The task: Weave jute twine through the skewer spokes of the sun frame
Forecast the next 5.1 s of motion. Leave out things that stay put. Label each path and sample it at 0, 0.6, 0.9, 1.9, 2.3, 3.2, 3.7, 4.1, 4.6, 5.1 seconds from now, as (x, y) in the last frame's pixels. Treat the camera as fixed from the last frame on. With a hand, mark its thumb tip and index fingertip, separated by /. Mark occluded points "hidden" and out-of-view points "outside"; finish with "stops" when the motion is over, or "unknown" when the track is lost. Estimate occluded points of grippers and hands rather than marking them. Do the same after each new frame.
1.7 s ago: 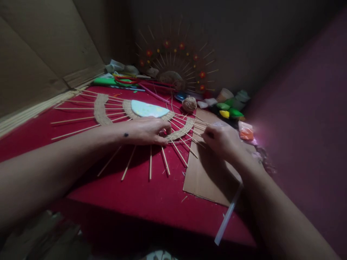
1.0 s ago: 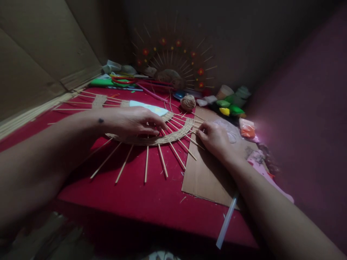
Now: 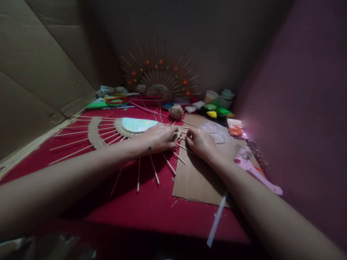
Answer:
strand of jute twine: (185, 136) (189, 139) (191, 140) (191, 135) (188, 139) (187, 140) (196, 142) (201, 148) (206, 155) (193, 130)
left hand: (175, 144)/(176, 137) (169, 149)/(173, 141) (167, 151)/(174, 140) (164, 153)/(169, 145) (163, 146)/(168, 143) (178, 150)/(176, 145) (178, 151)/(175, 145) (179, 150)/(183, 143) (180, 148)/(182, 138) (177, 152)/(178, 144)
right hand: (188, 136)/(187, 137) (192, 140)/(191, 142) (194, 142)/(193, 145) (195, 136)/(192, 139) (192, 139)/(189, 141) (189, 139)/(186, 143) (198, 143)/(198, 144) (205, 149)/(205, 151) (211, 156)/(212, 158) (194, 130)/(196, 135)

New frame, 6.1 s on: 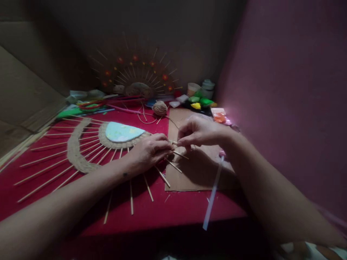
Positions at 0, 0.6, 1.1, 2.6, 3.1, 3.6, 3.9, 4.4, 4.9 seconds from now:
skewer sun frame with woven jute: (116, 147) (116, 148) (116, 146) (110, 140) (116, 143) (116, 144) (117, 144) (119, 146) (120, 145)
strand of jute twine: (177, 142) (180, 143) (175, 141) (173, 132) (166, 128) (170, 135) (163, 135) (155, 135) (151, 139)
left hand: (173, 150)/(174, 152) (170, 143)/(173, 138) (174, 145)/(175, 144) (168, 127)/(171, 127) (166, 139)/(174, 137) (159, 137)/(156, 143) (153, 127)/(156, 133) (150, 133)/(152, 140) (148, 141)/(151, 147)
right hand: (179, 147)/(180, 150) (193, 152)/(183, 151) (198, 146)/(177, 149) (186, 140)/(178, 145) (168, 133)/(168, 136) (184, 129)/(181, 133) (177, 138)/(174, 140) (175, 136)/(172, 139) (171, 136)/(168, 141)

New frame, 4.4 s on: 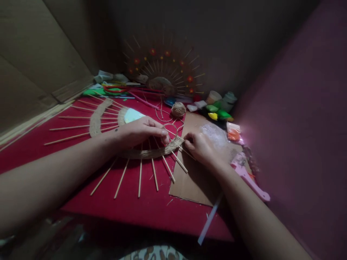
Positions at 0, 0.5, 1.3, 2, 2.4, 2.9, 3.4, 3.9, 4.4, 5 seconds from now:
strand of jute twine: (170, 136) (167, 141) (162, 147) (164, 149) (161, 149) (158, 151) (163, 152) (165, 155) (181, 162) (170, 177)
left hand: (169, 135)/(167, 142) (165, 142)/(165, 148) (154, 157)/(158, 160) (153, 165)/(161, 169) (153, 164)/(159, 168) (155, 164)/(158, 169) (157, 169)/(160, 171) (158, 171)/(163, 175) (178, 176)/(179, 185) (165, 203)/(169, 208)
right hand: (187, 141)/(183, 143) (183, 140)/(179, 144) (183, 141)/(179, 143) (184, 140)/(181, 144) (188, 142)/(184, 141) (177, 158)/(175, 160) (176, 156)/(173, 153) stops

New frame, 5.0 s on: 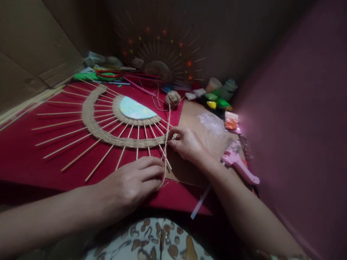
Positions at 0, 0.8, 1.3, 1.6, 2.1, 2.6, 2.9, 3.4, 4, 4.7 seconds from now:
skewer sun frame with woven jute: (129, 125) (128, 125) (127, 125) (127, 126) (125, 126) (124, 126) (123, 126) (124, 128) stops
ball of jute twine: (173, 99) (173, 99) (173, 99) (173, 99) (173, 99) (173, 99) (173, 99) (173, 99) (168, 112) (166, 113)
strand of jute twine: (165, 162) (147, 148) (137, 139) (136, 139) (131, 142) (128, 146) (123, 146) (112, 155) (129, 188) (118, 185)
right hand: (171, 142)/(167, 142) (169, 142)/(168, 142) (178, 144)/(175, 141) (173, 144)/(170, 146) (154, 158)/(159, 164) (152, 157)/(152, 160) (143, 156)/(141, 160) (143, 156)/(140, 161) (140, 158)/(140, 167) (138, 165)/(136, 166)

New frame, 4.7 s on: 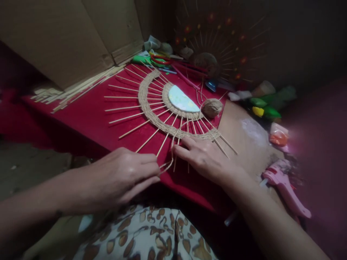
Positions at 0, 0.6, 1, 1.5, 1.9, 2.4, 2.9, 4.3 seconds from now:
strand of jute twine: (166, 165) (155, 115) (146, 107) (142, 111) (137, 110) (134, 111) (129, 135) (140, 110)
left hand: (157, 178)/(157, 183) (157, 109)/(153, 117) (142, 100)/(144, 106) (140, 112)/(139, 112) (137, 113)/(137, 115) (133, 112)/(133, 113) (121, 136)/(125, 134) (135, 108)/(139, 111)
right hand: (181, 152)/(176, 153) (187, 145)/(179, 145) (190, 146)/(181, 136) (182, 138)/(175, 137) (179, 131)/(166, 130) (161, 140)/(161, 143) (161, 142)/(162, 143) (164, 139)/(162, 144)

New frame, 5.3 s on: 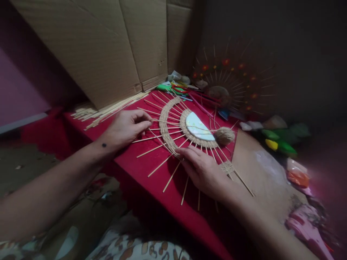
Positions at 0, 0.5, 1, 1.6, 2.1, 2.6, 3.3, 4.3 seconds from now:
ball of jute twine: (224, 136) (224, 136) (224, 136) (224, 136) (224, 136) (224, 136) hidden (234, 127)
strand of jute twine: (152, 124) (152, 124) (136, 138) (135, 131) (159, 115) (158, 112) (156, 108) (156, 110)
left hand: (153, 124)/(153, 125) (152, 125)/(152, 126) (132, 140)/(132, 143) (128, 134)/(128, 138) (154, 116)/(152, 120) (154, 112)/(154, 117) unknown
right hand: (184, 159)/(175, 153) (162, 146)/(160, 146) (160, 148)/(162, 150) (160, 148)/(161, 149) (166, 141)/(163, 142) (164, 143)/(159, 139) (209, 123)/(209, 111) (298, 86)/(292, 94)

